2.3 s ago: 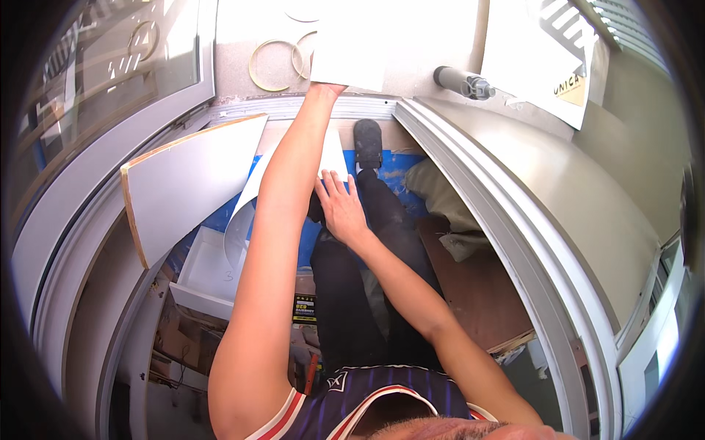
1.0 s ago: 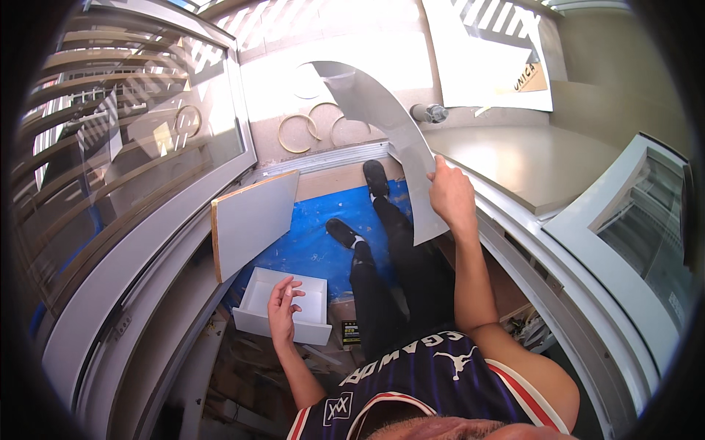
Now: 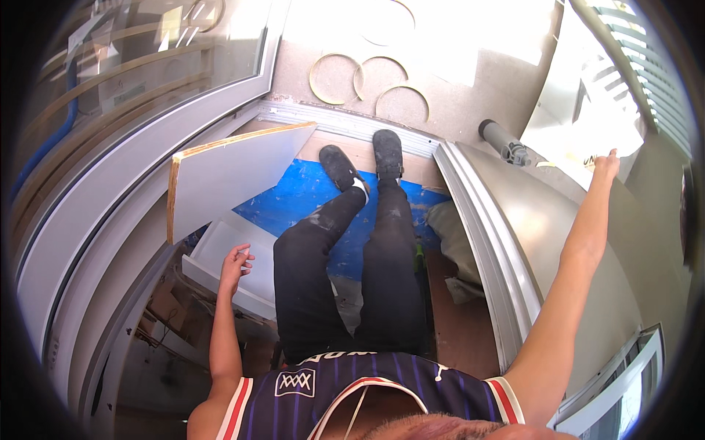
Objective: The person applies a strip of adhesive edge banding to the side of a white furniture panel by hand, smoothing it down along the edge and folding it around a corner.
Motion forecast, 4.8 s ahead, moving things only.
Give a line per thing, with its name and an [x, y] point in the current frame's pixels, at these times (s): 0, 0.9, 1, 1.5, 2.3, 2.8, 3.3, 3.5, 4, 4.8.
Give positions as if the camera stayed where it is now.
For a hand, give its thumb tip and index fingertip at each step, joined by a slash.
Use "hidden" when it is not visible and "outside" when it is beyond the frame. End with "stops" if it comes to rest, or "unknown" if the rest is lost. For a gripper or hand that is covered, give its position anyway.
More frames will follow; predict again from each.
wood-grain edge banding strip: [389, 21] [389, 21] [389, 21] [389, 21] [385, 17] [386, 19] [336, 48] [308, 69] [217, 158] [244, 150]
long curved white laminate sheet: [582, 104] [496, 118] stops
left hand: [248, 250]/[249, 246] [282, 205]/[282, 200] [282, 213]/[282, 208] [256, 238]/[256, 236] [250, 253]/[248, 248] [245, 238]/[243, 231] [249, 228]/[246, 220] [249, 223]/[243, 211] [257, 182]/[242, 163] [179, 244]/[163, 232]
right hand: [613, 148]/[608, 154] outside [359, 11]/[349, 7] [400, 34]/[401, 31] [383, 34]/[385, 27] [388, 39]/[389, 36] [398, 10]/outside [378, 31]/[380, 5] [426, 27]/outside [343, 85]/[331, 74]

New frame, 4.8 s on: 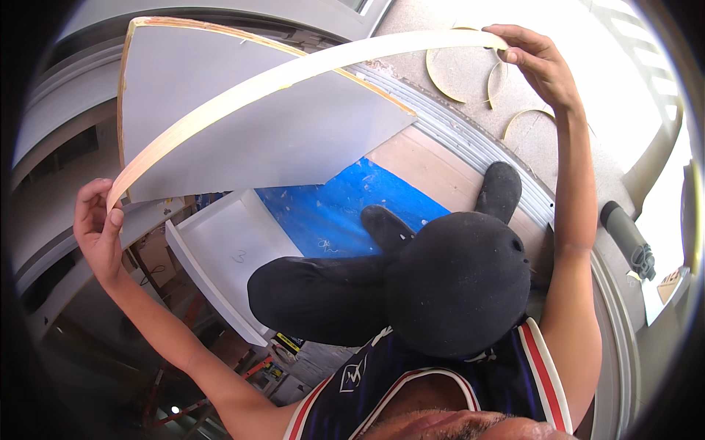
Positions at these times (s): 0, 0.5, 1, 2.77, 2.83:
wood-grain edge banding strip: [284, 76] outside [325, 3] [233, 128] [235, 146]
white plywood furniture panel: [253, 123] [253, 123] [245, 131] [258, 210] [263, 214]
left hand: [116, 209]/[105, 178] [119, 51]/[121, 15] [168, 54]/[168, 22] unknown
right hand: [503, 56]/[484, 35] [432, 110]/[428, 82] [404, 116]/[399, 93] [317, 15]/[287, 6] [322, 19]/[294, 10]

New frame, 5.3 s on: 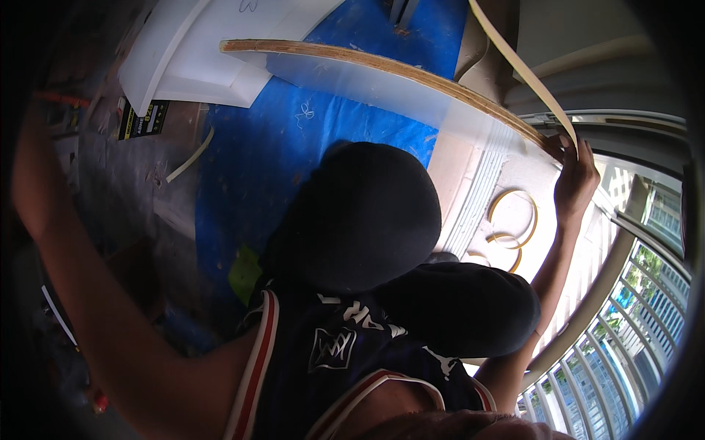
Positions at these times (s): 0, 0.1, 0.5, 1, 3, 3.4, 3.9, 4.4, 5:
wood-grain edge banding strip: [496, 38] [426, 45] [400, 54] [396, 56] [435, 76] [441, 79] [435, 89] [434, 89] [437, 96]
white plywood furniture panel: [397, 88] [397, 89] [388, 92] [384, 86] [440, 110] [445, 107] [434, 102] stops
right hand: [569, 148]/[565, 130] [573, 151]/[569, 131] [569, 149]/[571, 139] [568, 139]/[571, 134] [574, 148]/[568, 136] [569, 154]/[563, 153] [563, 159]/[563, 155] stops

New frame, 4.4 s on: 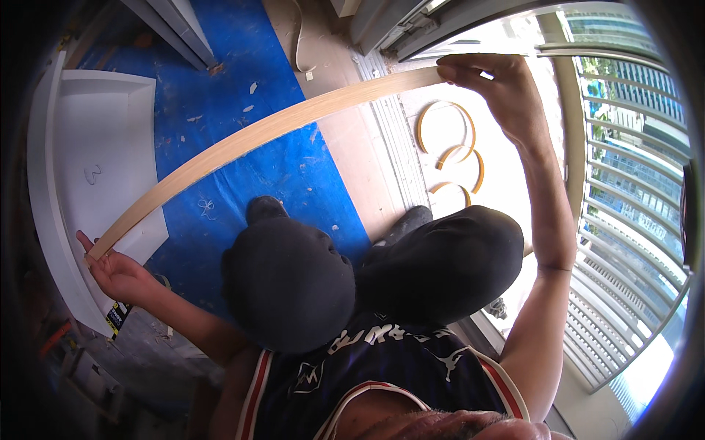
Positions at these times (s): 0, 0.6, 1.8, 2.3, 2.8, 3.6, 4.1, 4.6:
wood-grain edge banding strip: [253, 135] [263, 136] [241, 144] [219, 154] [222, 156] [184, 176] [179, 178] [168, 186]
white plywood furniture panel: [257, 141] [265, 139] [243, 147] [223, 160] [224, 160] [191, 185] [186, 190] [177, 200]
left hand: [85, 262]/[80, 236] [87, 262]/[79, 243] [86, 262]/[84, 238] [88, 260]/[86, 240] [90, 262]/[86, 243] [91, 258]/[83, 242] [94, 252]/[84, 240] [101, 252]/[97, 235]
right hand: [446, 73]/[441, 58] [445, 74]/[440, 62] [431, 89]/[419, 64] [385, 102]/[373, 80] [366, 120]/[346, 83] [294, 140]/[261, 103] [259, 149]/[245, 137] [256, 144]/[241, 138]

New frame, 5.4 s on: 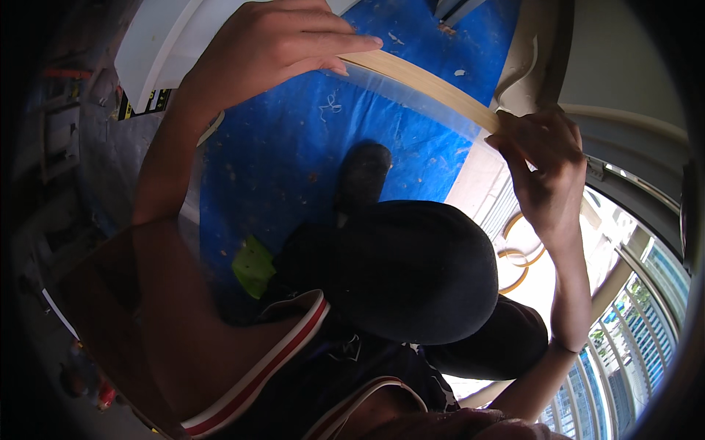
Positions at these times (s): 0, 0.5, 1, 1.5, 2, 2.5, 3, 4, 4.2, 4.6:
wood-grain edge banding strip: [405, 73] [401, 74] [395, 69] [390, 74] [385, 72] [360, 64] [362, 67] [336, 56] stops
white plywood furniture panel: [399, 91] [395, 92] [388, 88] [387, 84] [383, 77] [358, 70] [358, 77] [330, 75] stops
left hand: [338, 63]/[382, 43] [275, 55]/[320, 29] [273, 54]/[302, 26] [277, 53]/[299, 28] [274, 57]/[293, 31] [271, 58]/[291, 29] [287, 64]/[303, 35] [260, 50]/[267, 42] [254, 53]/[262, 45] [252, 53]/[255, 43]
right hand: [502, 141]/[504, 124] [503, 144]/[504, 134] [502, 142]/[504, 113] [453, 125]/[458, 94] [455, 118]/[456, 96] [415, 102]/[417, 74] [416, 99]/[414, 78] [422, 99]/[420, 70] stops

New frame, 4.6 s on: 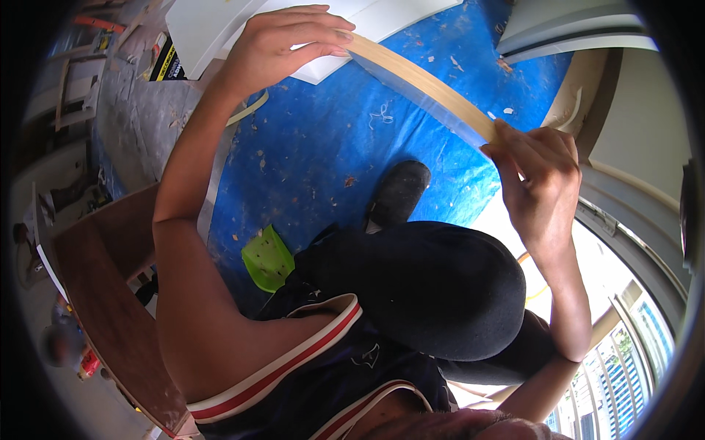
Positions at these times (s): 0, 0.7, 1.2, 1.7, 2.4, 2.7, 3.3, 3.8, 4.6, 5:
wood-grain edge banding strip: [430, 85] [467, 114] [542, 181] [552, 198] [569, 226] [580, 241] [569, 251] [545, 189] [486, 144] [467, 119]
white plywood furniture panel: [420, 101] [460, 124] [539, 185] [549, 202] [561, 235] [569, 252] [551, 230] [523, 202] [482, 149] [453, 130]
left hand: [335, 49]/[343, 40] [398, 104]/[428, 83] [463, 133]/[500, 131] [499, 162]/[530, 160] [512, 166]/[535, 166] [544, 220]/[572, 220] [554, 267]/[580, 260] [576, 68]/outside [322, 63]/[294, 41] [361, 64]/[362, 48]
right hand: [496, 149]/[503, 127] [488, 146]/[502, 122] [611, 256]/[622, 237] [573, 257]/[593, 244] [581, 277]/[597, 262] [584, 273]/[597, 259] [568, 262]/[596, 254] [583, 257]/[603, 240] [560, 240]/[595, 202] [526, 203]/[546, 177]

